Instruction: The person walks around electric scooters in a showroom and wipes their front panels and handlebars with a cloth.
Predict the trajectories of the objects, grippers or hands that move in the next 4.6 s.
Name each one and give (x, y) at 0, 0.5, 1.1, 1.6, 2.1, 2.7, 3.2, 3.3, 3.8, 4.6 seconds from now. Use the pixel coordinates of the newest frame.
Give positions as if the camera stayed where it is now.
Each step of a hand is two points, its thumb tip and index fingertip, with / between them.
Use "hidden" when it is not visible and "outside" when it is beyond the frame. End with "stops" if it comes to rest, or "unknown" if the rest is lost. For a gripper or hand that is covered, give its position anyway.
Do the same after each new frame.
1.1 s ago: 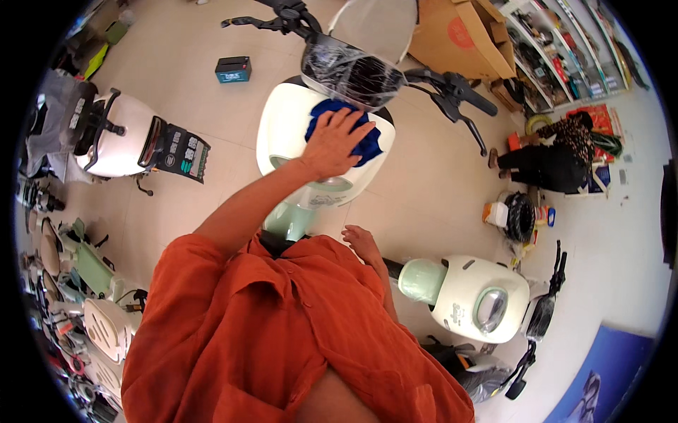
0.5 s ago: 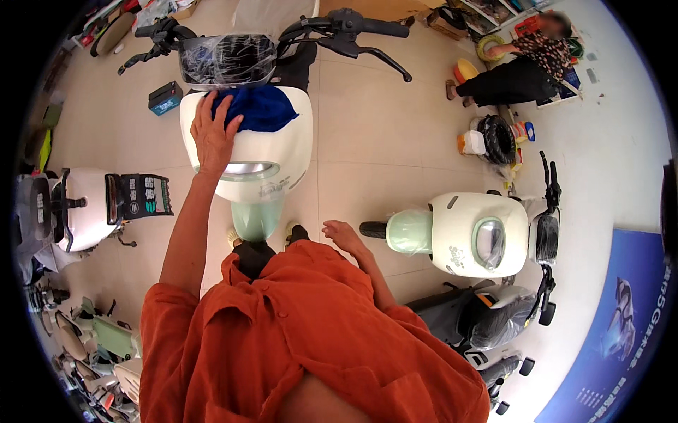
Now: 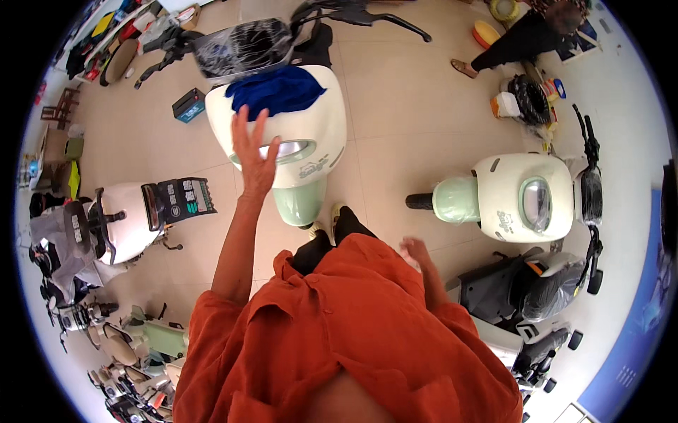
dark blue cloth: (275, 91) (270, 96) (279, 87) (377, 101) (453, 41) (509, 44) (537, 69) (541, 75) (543, 86) (534, 72)
left hand: (279, 137)/(266, 111) (281, 122)/(278, 97) (293, 122)/(280, 89) (353, 97)/(351, 96) (446, 42)/(445, 44) (456, 33)/(451, 34) (431, 41)/(428, 46) (437, 31)/(435, 37) outside/(477, 2) (487, 17)/(483, 20)
right hand: (403, 244)/(402, 244) (397, 275)/(395, 280) (436, 185)/(433, 182) (450, 165)/(444, 165) (466, 68)/(459, 56) (510, 50)/(506, 53) (538, 77)/(537, 78) (543, 83)/(542, 84) (536, 93)/(541, 96) (543, 71)/(542, 71)

